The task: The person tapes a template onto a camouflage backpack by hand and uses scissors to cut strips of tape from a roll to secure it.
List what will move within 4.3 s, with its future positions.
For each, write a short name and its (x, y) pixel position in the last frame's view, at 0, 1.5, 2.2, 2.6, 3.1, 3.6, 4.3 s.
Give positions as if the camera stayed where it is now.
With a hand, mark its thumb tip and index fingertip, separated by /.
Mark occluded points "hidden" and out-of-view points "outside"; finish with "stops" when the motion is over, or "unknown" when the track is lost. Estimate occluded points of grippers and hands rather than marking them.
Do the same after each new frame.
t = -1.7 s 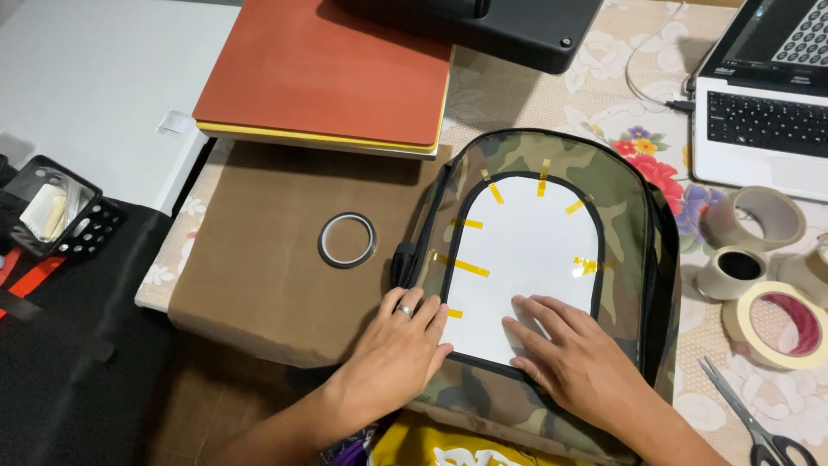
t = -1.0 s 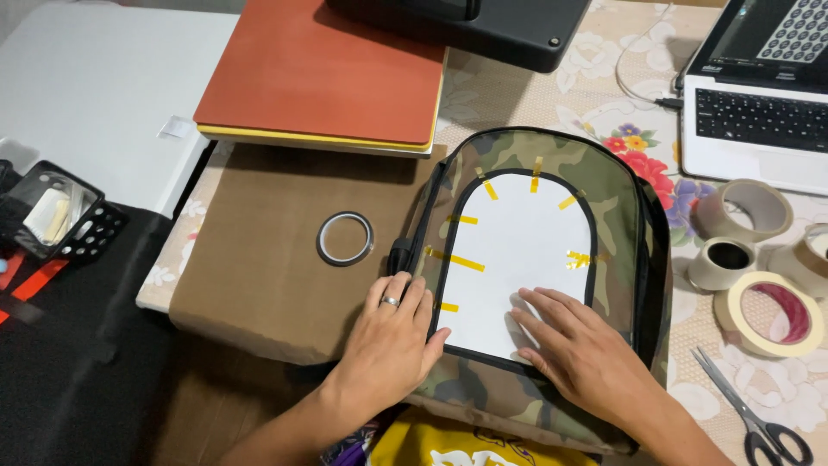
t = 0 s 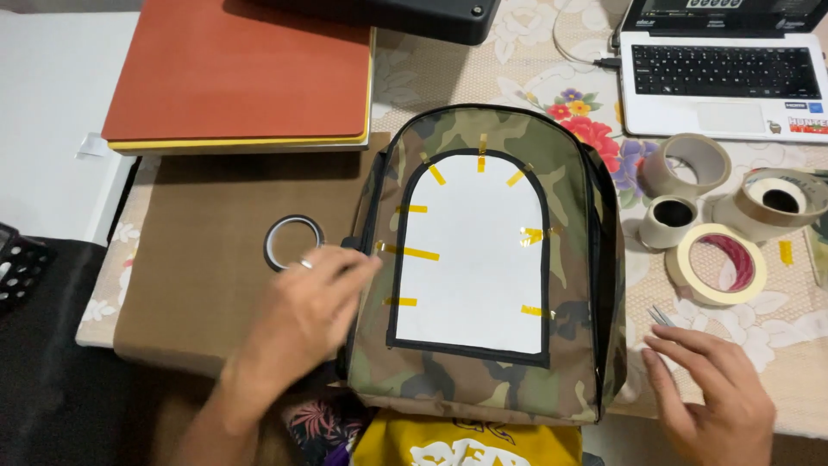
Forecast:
thin dark amber tape roll: (294, 242) (452, 269) (468, 257) (473, 255) (471, 260) (466, 264) (459, 269)
left hand: (352, 289)/(375, 268) (408, 326)/(421, 315) (424, 310)/(441, 301) (432, 317)/(450, 300) (436, 321)/(454, 310) (434, 321)/(455, 311) (424, 323)/(446, 316)
right hand: (644, 354)/(647, 339) (474, 327)/(512, 263) (500, 312)/(538, 284) (506, 312)/(536, 294) (511, 309)/(534, 290) (508, 318)/(530, 287) (513, 307)/(515, 285)

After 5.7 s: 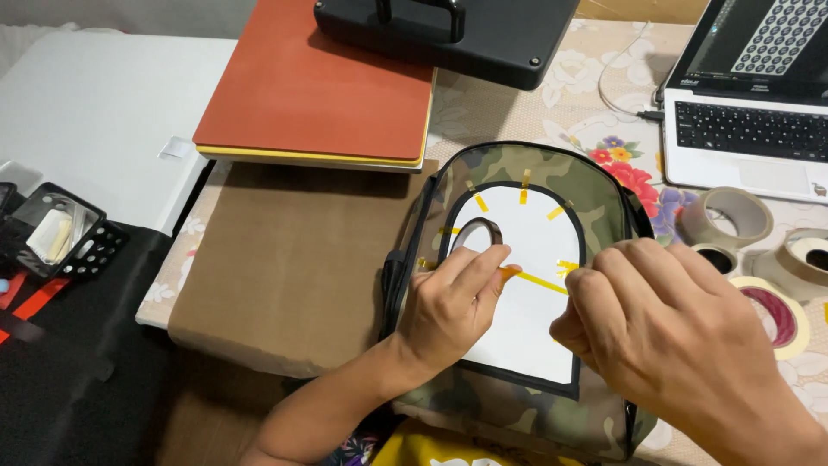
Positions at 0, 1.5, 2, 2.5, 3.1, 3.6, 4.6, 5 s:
thin dark amber tape roll: (476, 246) (503, 257) (504, 256) (509, 268) (520, 281) (529, 284) (384, 271) (344, 267)
black-handled scissors: hidden hidden hidden (704, 365) (613, 323) (620, 321) (731, 397) (734, 393)
yellow tape strip: (540, 281) (478, 283) (480, 284) (489, 280) (504, 287) (512, 286) (339, 229) (424, 258)
left hand: (511, 267)/(506, 249) (492, 262)/(516, 251) (493, 264)/(515, 248) (506, 257)/(526, 257) (525, 261)/(546, 268) (533, 261)/(551, 268) (330, 211)/(337, 207) (430, 257)/(424, 262)

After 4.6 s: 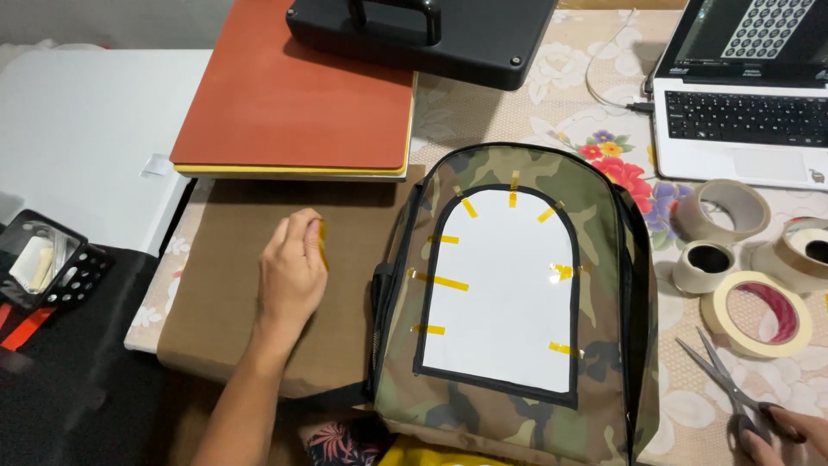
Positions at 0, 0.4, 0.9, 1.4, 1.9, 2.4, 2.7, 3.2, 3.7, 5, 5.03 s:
thin dark amber tape roll: (370, 283) (331, 280) stops
yellow tape strip: (322, 243) (403, 276) (483, 367) (489, 359) (483, 386) (487, 380) (487, 376) (486, 380) (485, 374) stops
left hand: (311, 226)/(318, 220) (415, 270)/(409, 274) (493, 328)/(480, 340) (482, 357)/(476, 372) (486, 388)/(479, 418) (491, 385)/(478, 417) (490, 388)/(477, 418) (476, 378)/(450, 404) (485, 351)/(476, 342) (488, 383)/(477, 344) (488, 383)/(477, 345)
right hand: (750, 436)/(767, 413) (608, 376)/(635, 355) (502, 351)/(502, 346) (514, 322)/(515, 318) (489, 352)/(493, 349) (489, 350)/(491, 345) (488, 348)/(504, 333) (488, 353)/(497, 352) (486, 369)/(490, 348) (480, 404)/(495, 348) (480, 404)/(496, 350)

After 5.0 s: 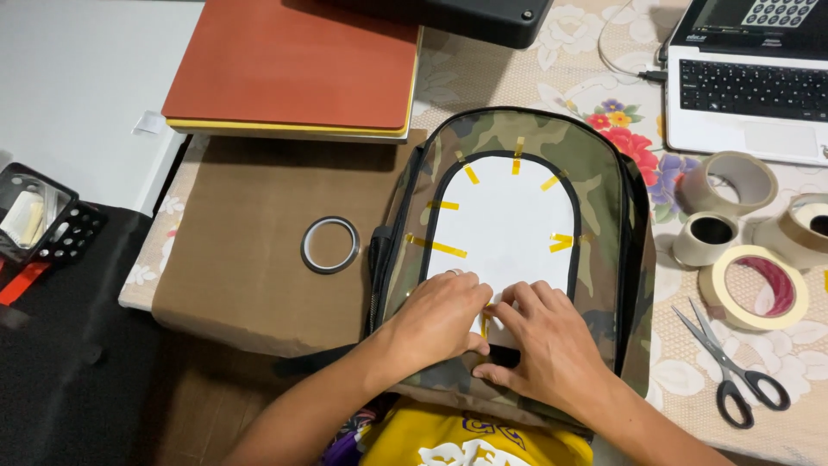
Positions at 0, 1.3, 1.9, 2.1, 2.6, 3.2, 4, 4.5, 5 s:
left hand: (483, 351)/(474, 314) (484, 351)/(469, 326) (459, 330)/(487, 305) (466, 333)/(491, 302) (459, 329)/(491, 302) (467, 343)/(472, 348) (467, 356)/(471, 356) (469, 355)/(478, 349) (355, 273)/(352, 264)
right hand: (475, 371)/(493, 319) (474, 371)/(488, 316) (498, 378)/(486, 354) (497, 381)/(486, 357) (491, 403)/(482, 378) (556, 383)/(549, 364) (554, 365)/(579, 327) (550, 368)/(580, 328) (603, 351)/(619, 335)

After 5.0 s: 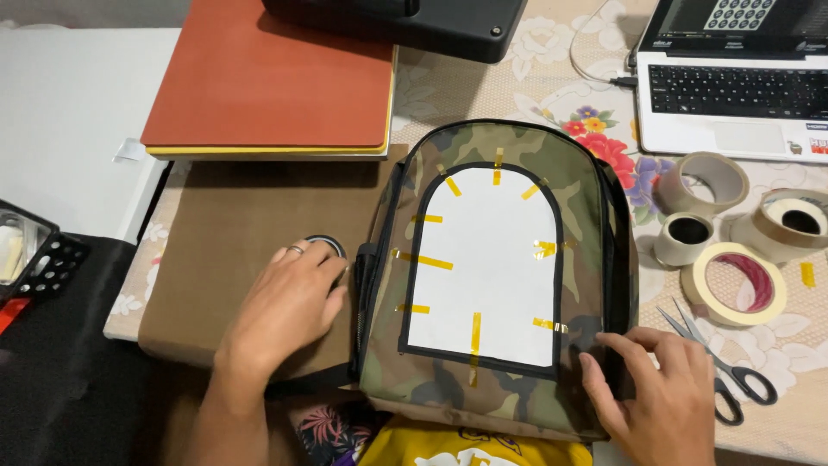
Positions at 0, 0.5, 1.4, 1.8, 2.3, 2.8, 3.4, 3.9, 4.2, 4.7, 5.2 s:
thin dark amber tape roll: (322, 252) (313, 251) (488, 269) (490, 262) (500, 268) (500, 269) (503, 272) (499, 269) (501, 281) (481, 267) (455, 257)
left hand: (341, 289)/(338, 280) (324, 278)/(327, 264) (453, 319)/(482, 311) (462, 310)/(495, 298) (482, 322)/(502, 304) (482, 319)/(499, 305) (485, 321)/(501, 312) (474, 317)/(495, 307) (519, 358)/(512, 317) (502, 312)/(512, 261) (494, 289)/(490, 258)
right hand: (588, 353)/(603, 337) (564, 356)/(582, 336) (486, 330)/(539, 250) (494, 310)/(533, 273) (501, 323)/(551, 279) (518, 318)/(561, 337) (512, 325)/(564, 328) (561, 290)/(562, 283) (539, 285)/(551, 294) (553, 273)/(565, 283) (596, 269)/(617, 280)

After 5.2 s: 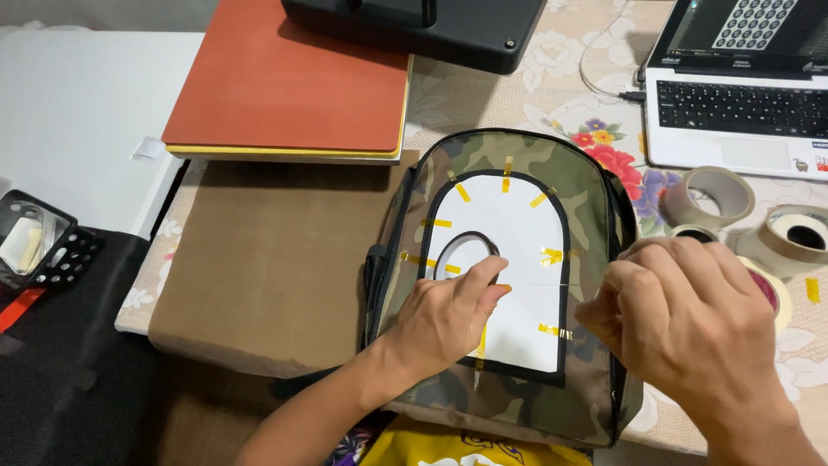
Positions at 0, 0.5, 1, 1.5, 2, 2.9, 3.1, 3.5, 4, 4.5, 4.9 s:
thin dark amber tape roll: (466, 261) (459, 243) (461, 265) (473, 270) (495, 287) (503, 296) (503, 294) (483, 279) (323, 248) (332, 261) (332, 261)
black-handled scissors: (724, 366) (724, 366) (724, 381) (737, 387) (706, 376) (597, 336) (598, 333) (681, 338) (713, 377) (728, 382) (728, 382)
yellow tape strip: (543, 293) (477, 288) (467, 267) (487, 303) (505, 321) (521, 333) (521, 331) (503, 306) (349, 242) (499, 289) (564, 327)
left hand: (503, 294)/(501, 264) (474, 267)/(477, 254) (460, 263)/(470, 255) (483, 302)/(487, 267) (500, 326)/(524, 287) (510, 342)/(539, 297) (509, 342)/(535, 295) (487, 319)/(518, 278) (346, 257)/(339, 236) (503, 293)/(474, 279) (554, 324)/(523, 315)
right hand: (607, 276)/(627, 288) (501, 401)/(493, 406) (724, 404)/(746, 386) (744, 433)/(773, 398) unknown

